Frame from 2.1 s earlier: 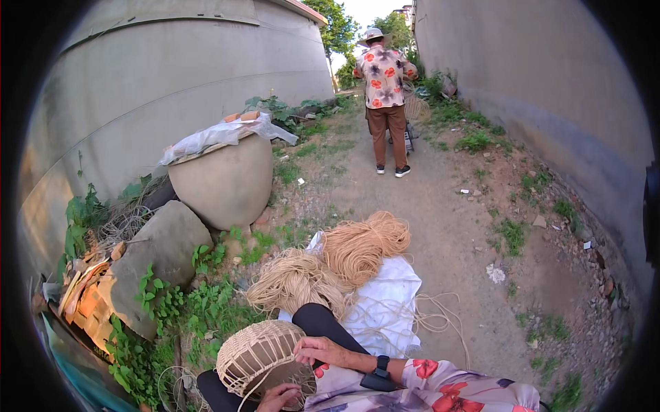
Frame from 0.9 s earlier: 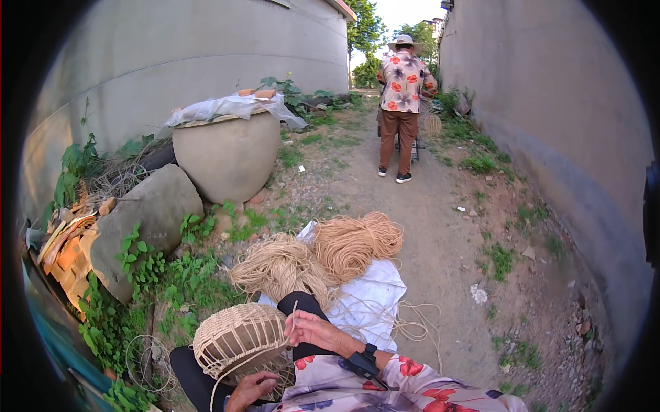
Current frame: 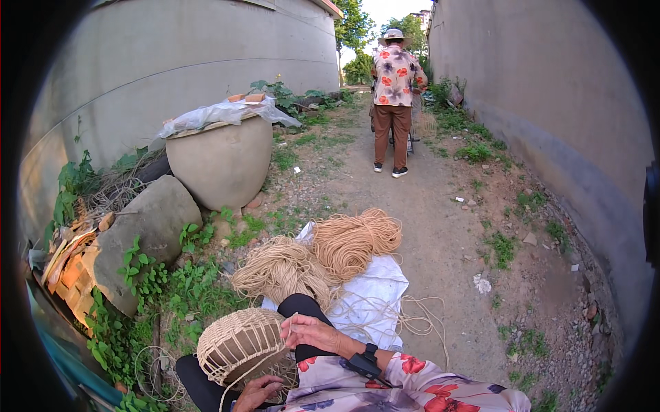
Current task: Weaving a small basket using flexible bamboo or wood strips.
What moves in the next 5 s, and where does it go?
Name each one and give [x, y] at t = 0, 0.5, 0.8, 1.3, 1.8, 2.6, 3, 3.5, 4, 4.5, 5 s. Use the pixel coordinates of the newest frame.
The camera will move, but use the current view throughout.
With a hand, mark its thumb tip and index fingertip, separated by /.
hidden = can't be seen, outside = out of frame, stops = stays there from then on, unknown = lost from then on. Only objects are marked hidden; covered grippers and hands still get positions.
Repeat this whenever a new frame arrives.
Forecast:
long tan weaving strand: [256, 366] [261, 369] [261, 369] [260, 368] [265, 375] [259, 371] [259, 372] [259, 371] [260, 370] [273, 378] [263, 371]
left hand: [279, 385]/[282, 383] [279, 385]/[283, 383] [280, 386]/[284, 385] [279, 386]/[283, 384] [277, 385]/[280, 383] [280, 388]/[283, 385] [285, 399]/[290, 391] stops

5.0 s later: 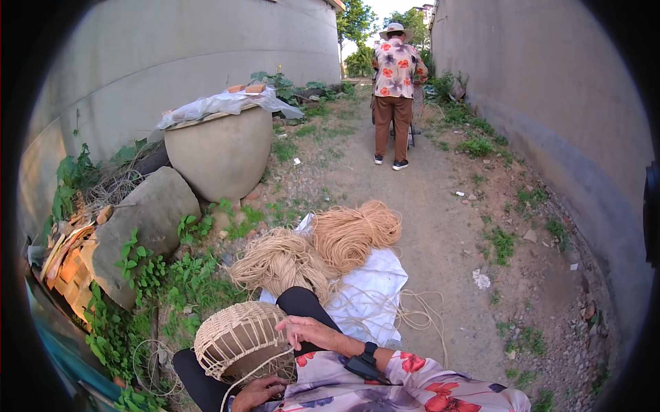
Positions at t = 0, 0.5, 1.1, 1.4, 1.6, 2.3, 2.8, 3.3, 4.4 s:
long tan weaving strand: [260, 366] [268, 377] [270, 372] [275, 371] [269, 362] [270, 363] [270, 364] [267, 362] [265, 365]

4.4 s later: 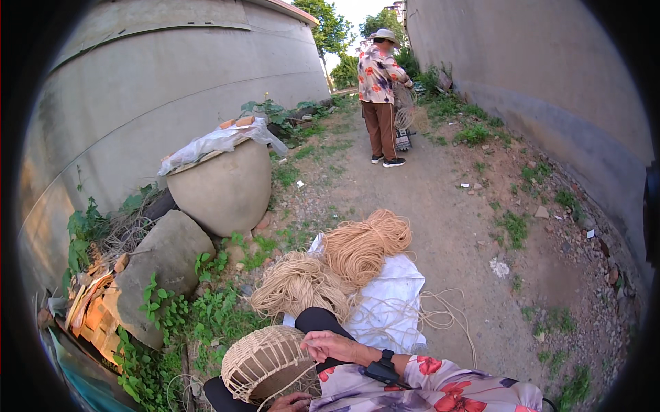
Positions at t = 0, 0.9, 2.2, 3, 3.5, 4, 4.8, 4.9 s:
left hand: [308, 403]/[314, 400] [301, 407]/[308, 402] [303, 408]/[309, 404] [303, 407]/[307, 401] [302, 408]/[309, 402] outside [255, 382]/[252, 377] [257, 383]/[255, 378]
right hand: [310, 343]/[302, 347] [313, 337]/[305, 342] [311, 340]/[306, 345] [311, 342]/[305, 346] [311, 343]/[305, 347] [315, 337]/[311, 343] [313, 365]/[311, 371] [314, 365]/[311, 371]

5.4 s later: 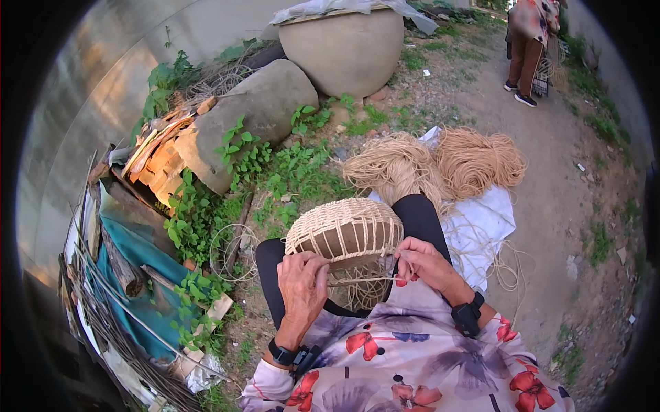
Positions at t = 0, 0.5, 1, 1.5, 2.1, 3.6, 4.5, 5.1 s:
long tan weaving strand: [351, 280] [350, 267] [349, 268] [350, 267] [348, 270] [346, 249] [348, 250] [350, 246]
left hand: [323, 266]/[322, 262] [322, 265]/[321, 260] [323, 265]/[322, 261] [323, 265]/[322, 260] [319, 265]/[317, 258] [328, 253]/[325, 250] [336, 255]/[333, 250] [339, 254]/[338, 249]
right hand: [402, 255]/[397, 258] [404, 252]/[399, 254] [404, 253]/[398, 255] [403, 253]/[398, 256] [402, 255]/[397, 259] [382, 247]/[382, 247] [384, 248]/[384, 246] [386, 233]/[386, 233]

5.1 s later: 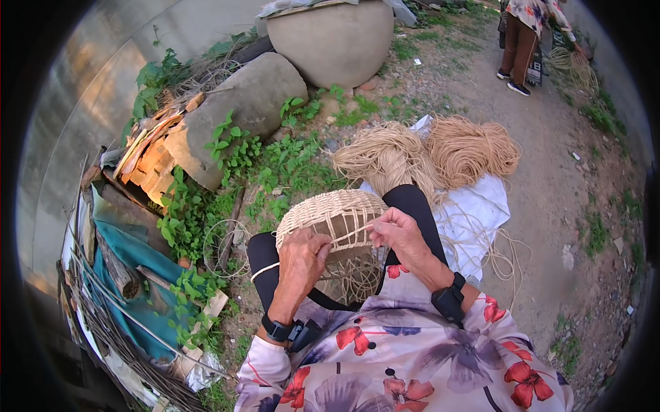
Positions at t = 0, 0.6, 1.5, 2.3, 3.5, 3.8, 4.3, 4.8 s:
long tan weaving strand: [340, 239] [350, 238] [328, 252] [325, 246] [332, 241] [337, 240] [338, 240] [340, 234]
left hand: [329, 248]/[327, 243] [345, 246]/[346, 235] [294, 243]/[290, 242] [322, 242]/[324, 241] [331, 242]/[326, 240] [335, 242]/[331, 240] [327, 230]/[329, 224] [343, 239]/[340, 240]
right hand: [376, 225]/[376, 225] [372, 230]/[375, 229] [388, 227]/[383, 227] [341, 243]/[342, 242] [349, 231]/[345, 228] [354, 236]/[349, 235] [371, 239]/[372, 241] [357, 233]/[358, 230]

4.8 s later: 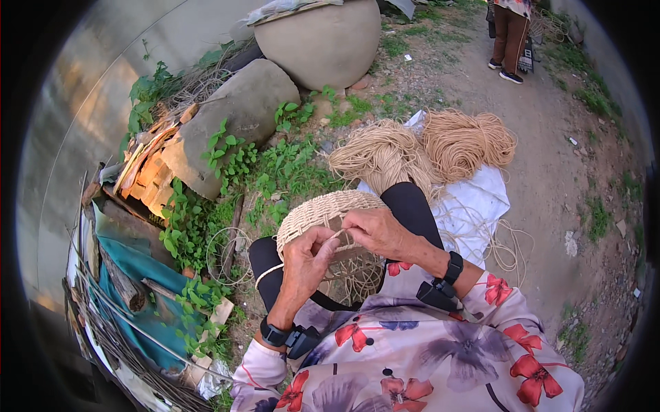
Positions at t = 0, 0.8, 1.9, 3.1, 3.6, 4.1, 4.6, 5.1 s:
long tan weaving strand: [335, 236] [341, 239] [347, 242] stops
left hand: [338, 240]/[335, 242] [337, 241]/[334, 239] [341, 245]/[343, 240] [336, 252]/[333, 243] [337, 253]/[334, 247] [341, 253]/[334, 243] [337, 255]/[334, 246] [335, 255]/[335, 245]
right hand: [352, 234]/[353, 231] [359, 231]/[354, 227] [353, 240]/[358, 241] [356, 245]/[365, 246] [358, 243]/[367, 247] [356, 247]/[356, 241] [357, 249]/[357, 246] [363, 247]/[368, 249]

